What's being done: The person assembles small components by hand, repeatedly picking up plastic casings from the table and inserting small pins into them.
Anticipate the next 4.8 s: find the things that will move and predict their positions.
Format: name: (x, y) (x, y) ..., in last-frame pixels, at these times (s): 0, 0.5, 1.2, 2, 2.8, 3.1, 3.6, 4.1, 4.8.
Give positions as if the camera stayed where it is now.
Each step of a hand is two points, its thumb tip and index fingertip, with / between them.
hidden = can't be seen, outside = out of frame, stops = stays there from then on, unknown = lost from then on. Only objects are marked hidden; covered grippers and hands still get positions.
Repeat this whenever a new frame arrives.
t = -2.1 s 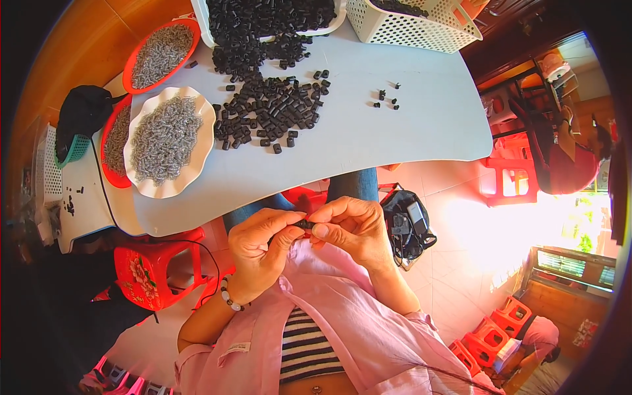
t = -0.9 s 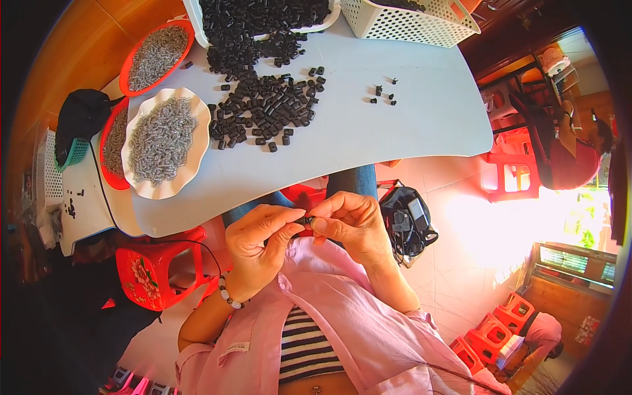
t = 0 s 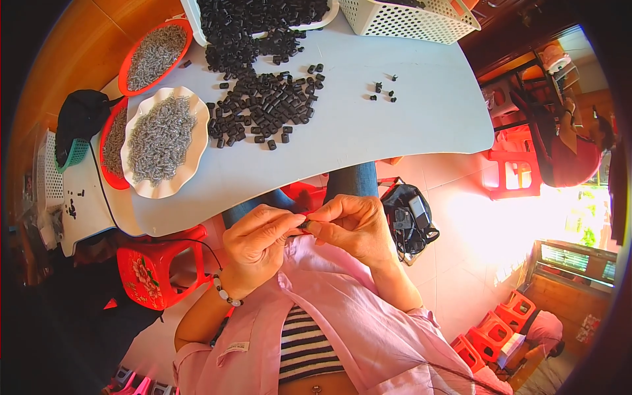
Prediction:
black plastic casing with metal insert: (301, 224) (308, 238) (308, 240) (298, 217) (254, 164) (256, 168) (254, 171) (252, 178) (253, 178)
small black plastic plunger: (306, 225) (312, 238) (313, 240) (303, 217) (321, 118) (304, 94) (279, 61) hidden hidden
left hand: (285, 224)/(300, 213) (286, 238)/(306, 225) (290, 237)/(307, 225) (284, 214)/(299, 203) (252, 170)/(256, 158) (252, 173)/(258, 165) (256, 178)/(256, 170) (257, 185)/(252, 173) (257, 184)/(253, 173)
right hand: (313, 226)/(312, 220) (317, 239)/(317, 232) (316, 240)/(292, 223) (305, 218)/(286, 208) (327, 121)/(329, 112) (306, 66)/(306, 65) (292, 64)/(287, 61) (284, 73)/(283, 68) (279, 93)/(270, 89)

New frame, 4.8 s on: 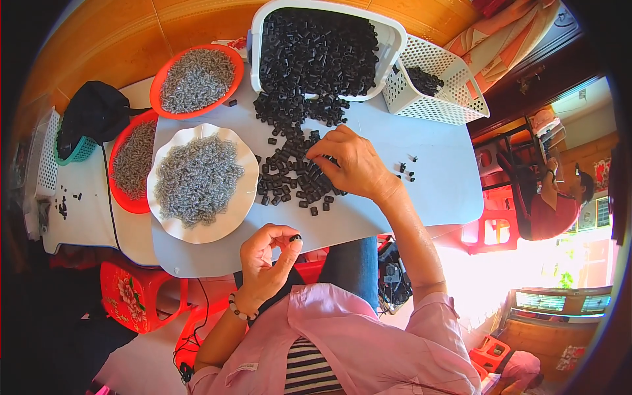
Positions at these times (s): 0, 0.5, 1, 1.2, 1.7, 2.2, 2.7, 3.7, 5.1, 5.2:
black plastic casing with metal insert: (295, 238) (295, 237) (292, 233) (299, 238) (323, 263) (342, 275) (348, 276) (346, 278) (347, 290) (348, 291)
small black plastic plunger: hidden hidden (312, 167) (321, 217) (334, 263) (349, 275) (351, 275) (349, 277) (350, 289) (352, 290)
left hand: (299, 245)/(295, 233) (299, 243)/(295, 232) (296, 242)/(292, 228) (301, 246)/(298, 231) (322, 271)/(323, 256) (338, 280)/(341, 266) (345, 280)/(349, 267) (342, 280)/(349, 270) (328, 289)/(350, 281) (329, 290)/(351, 281)
right hand: (323, 160)/(316, 155) (316, 164)/(311, 159) (317, 173)/(317, 167) (327, 217)/(321, 208) (341, 264)/(335, 254) (355, 277)/(349, 266) (357, 275)/(352, 267) (353, 281)/(353, 274) (356, 289)/(355, 287) (358, 290)/(356, 287)

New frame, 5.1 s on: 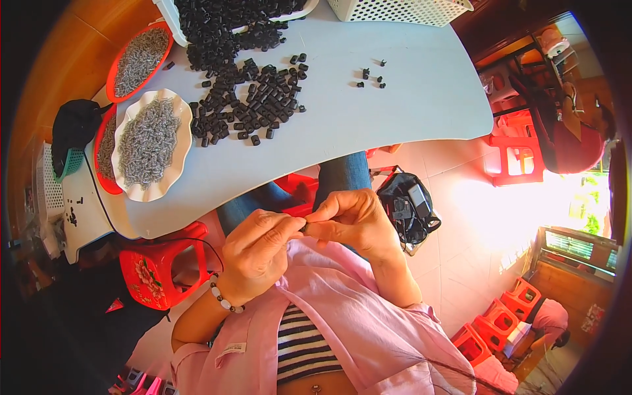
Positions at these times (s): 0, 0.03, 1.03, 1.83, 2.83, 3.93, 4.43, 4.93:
black plastic casing with metal insert: (301, 228) (303, 229) (307, 238) (294, 224) (293, 224) (303, 239) (305, 251) (303, 242)
small black plastic plunger: (305, 227) (307, 228) (311, 238) (299, 224) (300, 223) (308, 238) (309, 251) (306, 242)
left hand: (283, 230)/(299, 217) (284, 231)/(300, 217) (289, 237)/(310, 222) (275, 228)/(290, 209) (283, 223)/(291, 210) (285, 237)/(300, 228) (280, 253)/(304, 237) (282, 250)/(298, 231)
right hand: (313, 227)/(312, 224) (314, 227)/(314, 224) (310, 241)/(289, 227) (303, 224)/(294, 213) (307, 225)/(301, 216) (306, 242)/(299, 209) (309, 249)/(297, 233) (307, 243)/(291, 217)

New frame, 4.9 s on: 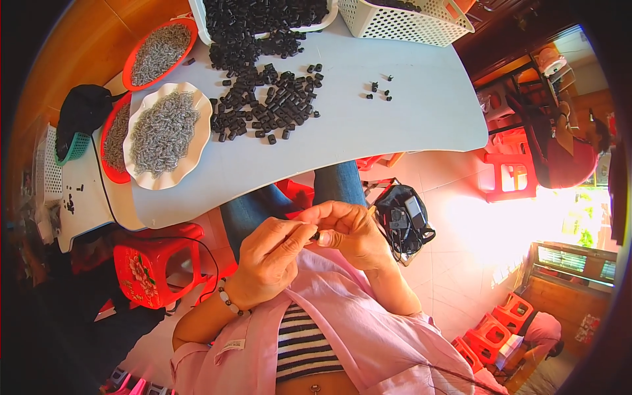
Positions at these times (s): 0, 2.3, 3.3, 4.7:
black plastic casing with metal insert: (314, 236) (273, 154) hidden (247, 161)
small black plastic plunger: (317, 236) (275, 153) hidden hidden
left hand: (292, 244)/(311, 223) (270, 163)/(274, 153) (251, 163)/(253, 154) (249, 167)/(249, 152)
right hand: (318, 237)/(303, 212) (282, 155)/(285, 153) (292, 44)/(284, 40) (284, 82)/(283, 76)

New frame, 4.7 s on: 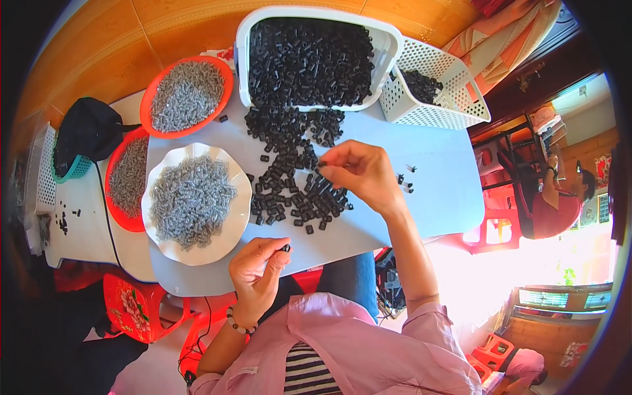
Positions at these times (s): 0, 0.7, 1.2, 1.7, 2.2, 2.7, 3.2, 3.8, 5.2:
black plastic casing with metal insert: (285, 248) (323, 274) (333, 281) (336, 285) (342, 297) (350, 304) (345, 297) (339, 289) (334, 279)
small black plastic plunger: (322, 164) (330, 274) (338, 281) (340, 283) (345, 296) (353, 304) (347, 297) (341, 289) (358, 268)
left hand: (287, 254)/(287, 239) (319, 278)/(322, 264) (330, 284)/(332, 270) (330, 285)/(336, 276) (323, 295)/(347, 288) (330, 301)/(353, 293) (338, 305)/(360, 300) (329, 290)/(347, 279) (331, 286)/(335, 271)
right hand: (326, 172)/(325, 163) (338, 277)/(332, 266) (346, 283)/(341, 274) (345, 287)/(343, 278) (348, 296)/(348, 291) (354, 306)/(330, 293) (339, 306)/(329, 300) (343, 292)/(327, 287) (364, 270)/(357, 260)

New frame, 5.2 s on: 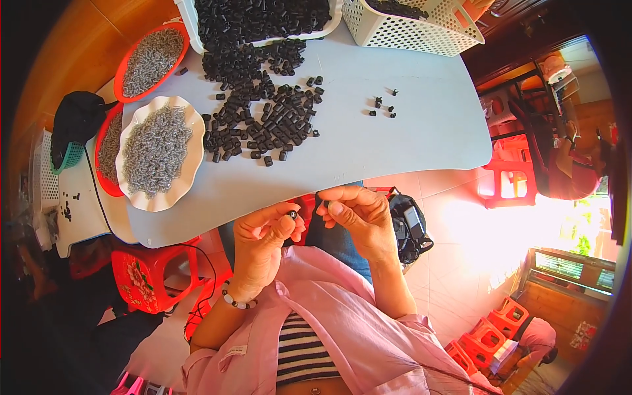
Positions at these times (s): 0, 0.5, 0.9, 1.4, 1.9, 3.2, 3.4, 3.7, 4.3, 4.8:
black plastic casing with metal insert: (292, 214) (301, 218) (309, 221) (300, 218) (312, 227) (308, 239) (308, 241) (309, 243) (313, 245) (314, 246)
small black plastic plunger: (326, 203) (340, 202) (325, 211) (305, 216) (319, 226) (318, 241) (318, 241) stops
left hand: (286, 222)/(295, 205) (302, 225)/(305, 208) (307, 227)/(311, 210) (296, 224)/(301, 208) (304, 233)/(311, 218) (307, 245)/(307, 225) (308, 247)/(311, 228) (308, 246)/(312, 228) (302, 245)/(314, 232) (294, 247)/(314, 235)
right hand: (332, 205)/(324, 194) (340, 206)/(343, 198) (330, 214)/(327, 201) (305, 223)/(305, 208) (319, 234)/(316, 220) (330, 242)/(321, 231) (328, 241)/(320, 232) (328, 245)/(322, 234) (325, 250)/(321, 238) (325, 248)/(321, 239)

